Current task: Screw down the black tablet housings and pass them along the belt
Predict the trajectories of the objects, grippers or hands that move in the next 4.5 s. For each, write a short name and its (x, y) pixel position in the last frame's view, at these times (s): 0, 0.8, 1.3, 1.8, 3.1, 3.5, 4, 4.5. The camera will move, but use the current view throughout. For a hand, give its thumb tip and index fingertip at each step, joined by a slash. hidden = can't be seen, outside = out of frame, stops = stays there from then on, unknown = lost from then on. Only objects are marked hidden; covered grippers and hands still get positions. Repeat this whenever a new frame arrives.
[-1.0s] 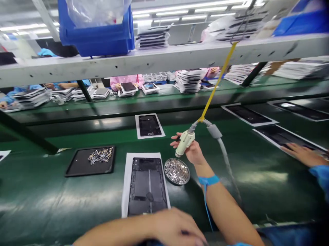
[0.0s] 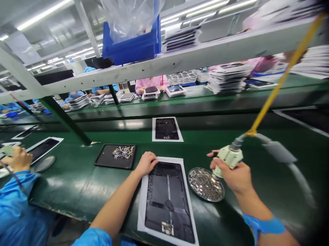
pale green electric screwdriver: (228, 159) (228, 161) (230, 162) (230, 162) (235, 165) (233, 166) (221, 162) (221, 159)
black tablet housing on white sheet: (169, 200) (168, 197) (175, 212) (175, 212) (175, 210) (174, 207) stops
left hand: (157, 161)/(157, 162) (182, 245)/(183, 245) (144, 190)/(144, 189) (117, 159)/(116, 162) (151, 171)/(151, 175) (151, 173)/(152, 178) (155, 178)/(154, 173) (153, 169)/(155, 168)
right hand: (213, 159)/(213, 159) (212, 159)/(211, 156) (212, 160)/(213, 163) (213, 161)/(214, 165) (214, 162)/(213, 163) (213, 165)/(214, 161) (202, 160)/(204, 156) (203, 157)/(206, 153)

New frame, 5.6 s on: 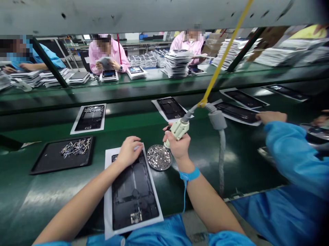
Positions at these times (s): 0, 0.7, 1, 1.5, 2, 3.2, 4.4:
pale green electric screwdriver: (178, 131) (163, 132) (163, 132) (163, 132) (164, 133) (129, 139) (165, 134)
black tablet housing on white sheet: (134, 191) (132, 187) (132, 187) (132, 187) (130, 187) (129, 187) (128, 176)
left hand: (142, 146)/(143, 147) (116, 149)/(118, 150) (116, 148)/(118, 151) (115, 148)/(118, 150) (116, 148)/(118, 151) (110, 147)/(116, 142) (129, 144)/(126, 146)
right hand: (165, 131)/(168, 126) (151, 132)/(155, 129) (151, 132)/(154, 129) (151, 133)/(154, 129) (152, 133)/(156, 130) (117, 142)/(121, 136) (152, 135)/(156, 130)

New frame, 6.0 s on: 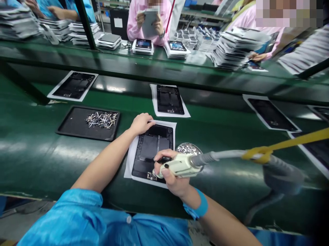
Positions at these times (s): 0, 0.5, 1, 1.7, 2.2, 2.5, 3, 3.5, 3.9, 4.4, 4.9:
pale green electric screwdriver: (179, 165) (176, 171) (232, 159) (242, 152) (224, 145) (224, 142) (252, 132) stops
black tablet housing on white sheet: (153, 150) (154, 150) (163, 157) (139, 101) (80, 79) stops
black tablet housing on white sheet: (73, 85) (73, 85) (73, 85) (73, 85) (92, 76) (106, 69) (134, 56) (176, 184) (160, 179) (156, 176) (157, 175)
left hand: (154, 123)/(152, 123) (148, 125)/(147, 116) (130, 151)/(130, 154) (110, 101)/(109, 107) unknown
right hand: (160, 169)/(159, 156) (153, 173)/(156, 160) (194, 149)/(197, 141) (203, 145)/(204, 139) (199, 143)/(200, 137) (197, 140)/(195, 136) (162, 156)/(164, 139) (164, 172)/(162, 171) (175, 162)/(188, 147) (189, 163)/(192, 155) (179, 168)/(178, 173)

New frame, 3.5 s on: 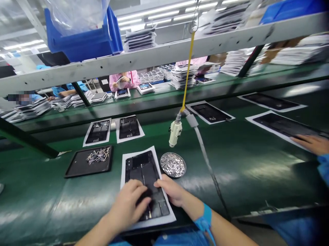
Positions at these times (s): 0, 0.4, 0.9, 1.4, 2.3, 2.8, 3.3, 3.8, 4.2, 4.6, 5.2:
pale green electric screwdriver: (175, 133) (175, 133) (175, 133) (175, 133) (160, 142) (169, 141) (174, 142) (172, 141) (169, 142) (168, 141) (164, 140)
black tablet housing on white sheet: (145, 183) (147, 190) (145, 189) (149, 190) (150, 191) (150, 191) (150, 191) (150, 188) stops
left hand: (148, 200)/(152, 194) (126, 161)/(126, 161) (127, 161)/(128, 161) (127, 166)/(128, 169) (130, 164)/(130, 167) (89, 162)/(88, 165) (89, 161)/(84, 165) (131, 161)/(134, 163) (132, 163)/(133, 166) (133, 163)/(133, 166) (138, 170)/(134, 163)
right hand: (153, 185)/(153, 186) (168, 176)/(174, 159) (175, 172)/(176, 165) (172, 181)/(173, 186) (161, 151)/(167, 137) (167, 142)/(170, 139) (169, 142)/(171, 139) (168, 143)/(170, 140) (168, 144)/(170, 141) (168, 144)/(171, 141) (166, 143)/(169, 139)

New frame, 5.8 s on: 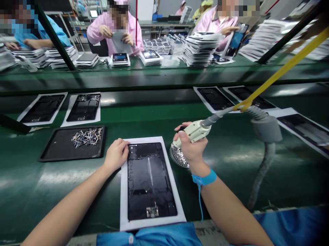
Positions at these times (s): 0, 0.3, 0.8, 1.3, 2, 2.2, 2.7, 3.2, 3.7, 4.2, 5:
pale green electric screwdriver: (194, 132) (188, 133) (137, 131) (141, 130) (194, 131) (194, 131) (194, 131) (171, 162) (168, 161) (175, 161) (191, 148)
black tablet housing on white sheet: (150, 180) (149, 180) (146, 183) (147, 182) (150, 155) (149, 151) (149, 151) (146, 151) (146, 151) (145, 152) (149, 155)
left hand: (126, 146)/(130, 145) (125, 146)/(131, 145) (127, 146)/(133, 146) (126, 147)/(131, 147) (142, 126)/(140, 129) (143, 124)/(142, 126) (143, 124)/(142, 126) (144, 125)/(142, 126) (142, 124)/(141, 125) (143, 125)/(143, 126) (127, 157)/(126, 160)
right hand: (179, 130)/(183, 126) (168, 131)/(171, 125) (120, 134)/(125, 128) (126, 131)/(131, 124) (180, 129)/(184, 124) (180, 130)/(185, 123) (179, 129)/(183, 124) (154, 168)/(154, 154) (152, 168)/(152, 154) (156, 166)/(156, 153) (176, 151)/(177, 141)

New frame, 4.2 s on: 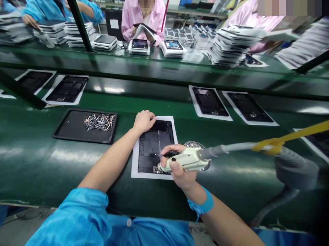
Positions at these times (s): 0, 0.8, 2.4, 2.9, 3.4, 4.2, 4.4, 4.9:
pale green electric screwdriver: (188, 160) (207, 150) (213, 151) (196, 130) (196, 130) (196, 130) (196, 130) (217, 119)
black tablet housing on white sheet: (156, 146) (166, 150) (117, 88) stops
black tablet housing on white sheet: (67, 89) (67, 89) hidden (112, 76) hidden hidden hidden (183, 207)
left hand: (155, 119)/(154, 119) (135, 147)/(133, 150) unknown
right hand: (170, 162)/(171, 149) (197, 150)/(197, 140) (199, 145)/(193, 139) (190, 170)/(198, 161) (170, 184)/(166, 179) (180, 178)/(181, 181) (182, 177)/(182, 180) (194, 123)/(209, 117)

